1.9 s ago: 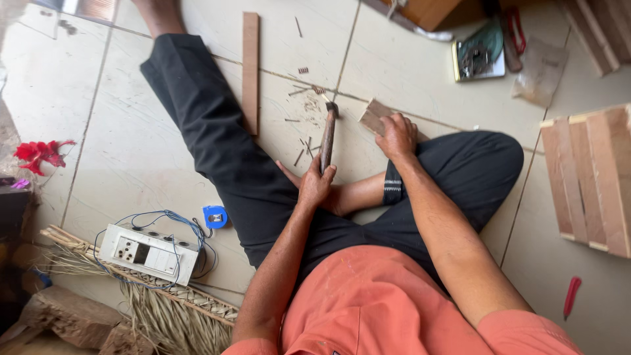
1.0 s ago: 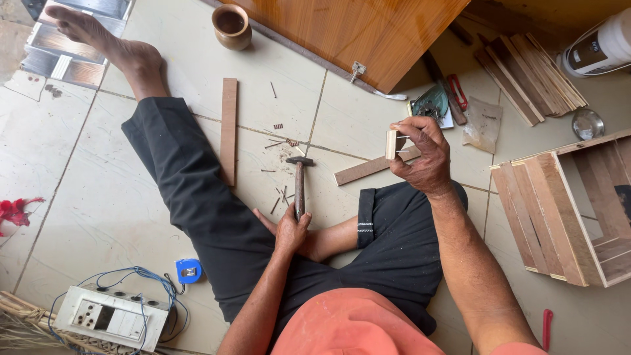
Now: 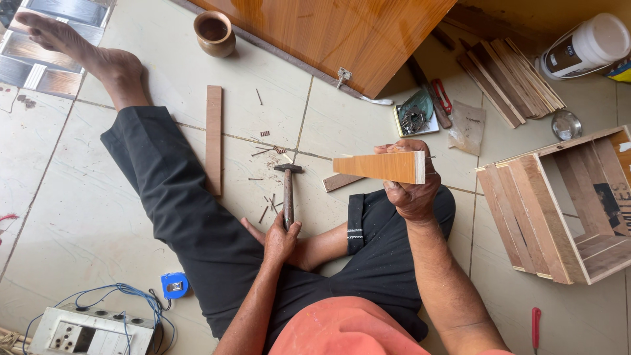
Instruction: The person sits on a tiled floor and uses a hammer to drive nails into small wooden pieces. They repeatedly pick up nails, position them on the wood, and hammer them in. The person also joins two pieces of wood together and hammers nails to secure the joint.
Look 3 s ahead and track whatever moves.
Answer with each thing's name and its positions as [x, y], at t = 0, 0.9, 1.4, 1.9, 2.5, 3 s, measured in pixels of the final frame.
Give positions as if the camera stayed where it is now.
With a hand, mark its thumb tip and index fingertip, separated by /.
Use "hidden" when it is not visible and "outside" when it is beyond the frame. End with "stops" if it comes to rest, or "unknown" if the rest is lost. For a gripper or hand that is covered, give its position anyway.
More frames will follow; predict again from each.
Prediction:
hammer with wooden handle: [288, 197] [291, 202] [307, 208] [307, 208] [307, 208] [298, 209]
dark wooden strip with nails: [380, 167] [413, 180] [446, 213] [423, 235] [420, 241] [419, 194]
left hand: [298, 222]/[284, 210] [300, 227]/[284, 214] [311, 236]/[298, 223] [312, 237]/[299, 224] [310, 238]/[297, 224] [300, 236]/[288, 224]
right hand: [385, 174]/[392, 150] [389, 184]/[409, 155] [393, 212]/[388, 187] [366, 229]/[361, 202] [359, 236]/[351, 210] [381, 191]/[377, 167]

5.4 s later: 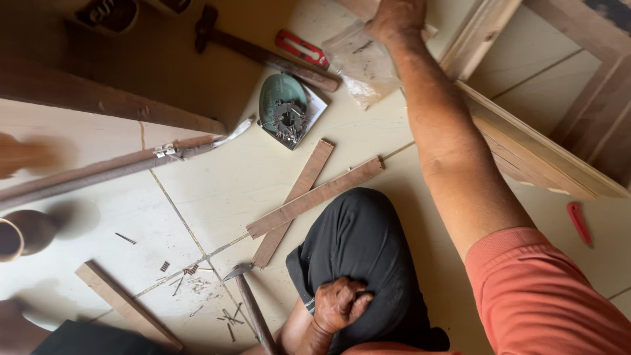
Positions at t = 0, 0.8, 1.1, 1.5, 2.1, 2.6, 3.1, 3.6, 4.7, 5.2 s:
dark wooden strip with nails: [315, 197] [315, 197] [315, 197] [315, 197] [315, 197] [319, 194] [327, 207] outside outside outside
light wooden strip: hidden [296, 278] outside outside [198, 341] [177, 351] outside [265, 341] outside outside
left hand: [373, 297]/[361, 289] [289, 316]/[297, 296] outside/[243, 348] outside/[234, 343] [204, 338]/[190, 329] [187, 345]/[168, 340] outside outside/[262, 339] outside outside

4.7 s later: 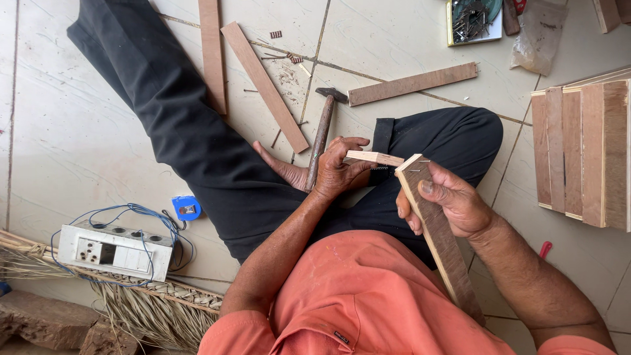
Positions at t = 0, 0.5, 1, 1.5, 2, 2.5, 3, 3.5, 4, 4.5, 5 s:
dark wooden strip with nails: [439, 237] [437, 238] [441, 247] [457, 254] [461, 264] [456, 264] [456, 265] [455, 265] [448, 264] [436, 267] [437, 267]
light wooden strip: [373, 158] [377, 163] [367, 174] [374, 172] [376, 171] [374, 170] [375, 170] [376, 170] [368, 165] stops
left hand: [375, 165]/[361, 150] [376, 168]/[365, 143] [381, 183]/[385, 166] [399, 192]/[413, 172] [400, 194]/[417, 173] [399, 195]/[415, 175] [397, 195]/[414, 176] [396, 195]/[413, 176] [398, 228]/[405, 189] [401, 215]/[397, 191] [402, 212]/[398, 191]
right hand: [427, 181]/[405, 179] [432, 184]/[407, 189] [429, 197]/[403, 195] [444, 208]/[418, 202] [443, 213]/[418, 207] [438, 214]/[414, 207] [436, 215]/[411, 208] [434, 216]/[410, 209] [427, 212]/[405, 210] [413, 215]/[389, 215] [421, 228]/[398, 228]

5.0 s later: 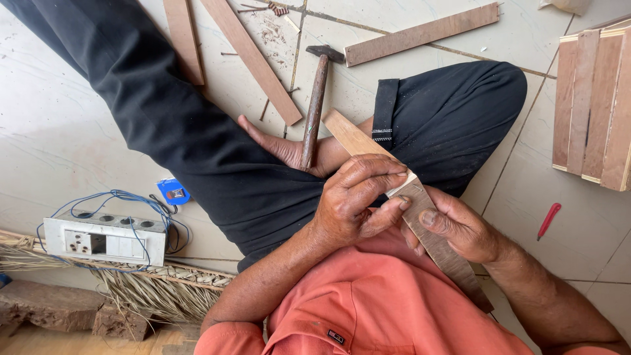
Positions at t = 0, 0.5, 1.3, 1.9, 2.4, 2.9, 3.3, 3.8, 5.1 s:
hammer with wooden handle: [315, 106] [315, 106] [315, 106] [315, 106] [310, 93] [299, 226] [331, 243] outside [322, 235]
dark wooden strip with nails: [442, 245] [444, 240] [444, 241] [442, 240] [438, 252] [429, 255] [428, 254] [422, 255] [426, 260]
left hand: [406, 200]/[401, 176] [411, 210]/[401, 173] [412, 207]/[403, 172] [375, 177]/[372, 134] [306, 135]/[296, 99] [295, 288]/[285, 230] [304, 311]/[300, 244] [303, 333]/[292, 265] [291, 302]/[289, 249]
right hand: [426, 211]/[401, 208] [436, 209]/[408, 207] [437, 207]/[411, 209] [432, 208]/[405, 211] [405, 200]/[380, 204] [390, 188]/[366, 194] [383, 186]/[361, 192] [376, 184]/[353, 185] [383, 187]/[361, 194]

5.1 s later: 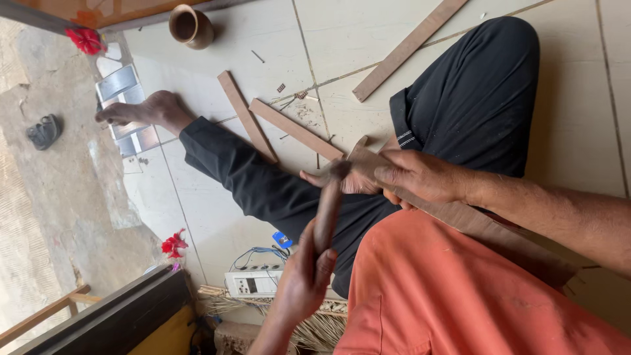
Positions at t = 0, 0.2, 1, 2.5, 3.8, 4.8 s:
hammer with wooden handle: [327, 215] [273, 302] [347, 114] [332, 109] [326, 195] [304, 194]
dark wooden strip with nails: [461, 219] [457, 220] [459, 180] [459, 189] [460, 207] [455, 208]
left hand: [323, 268]/[314, 232] [319, 285]/[307, 244] [386, 164]/[368, 129] [378, 161]/[378, 133] [320, 248]/[307, 205] [310, 234]/[298, 191]
right hand: [379, 169]/[378, 183] [378, 169]/[379, 184] [433, 151]/[431, 165] [441, 172]/[424, 163] [374, 158]/[360, 143] [369, 160]/[351, 145]

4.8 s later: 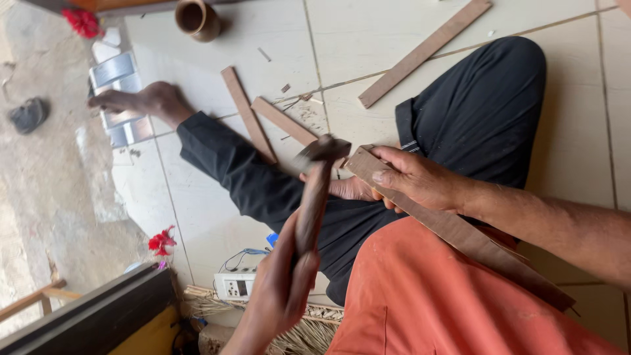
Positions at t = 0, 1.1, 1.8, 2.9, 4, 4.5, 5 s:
hammer with wooden handle: [312, 207] [312, 218] [328, 205] [331, 157] [338, 168] stops
dark wooden strip with nails: [457, 229] [460, 228] [460, 229] [441, 204] [435, 201] [452, 186] [463, 155]
light wooden strip: hidden hidden [369, 147] [376, 134] [356, 137] [353, 142] [353, 129]
left hand: [316, 249]/[305, 204] [317, 253]/[302, 208] [325, 241]/[307, 201] [358, 181]/[345, 167] [383, 200]/[393, 170] [373, 213]/[383, 185] [382, 206]/[391, 174]
right hand: [375, 175]/[357, 158] [377, 174]/[360, 156] [376, 173]/[359, 153] [439, 218]/[422, 193] [409, 211]/[413, 187] [396, 220]/[400, 196] [402, 206]/[392, 183]

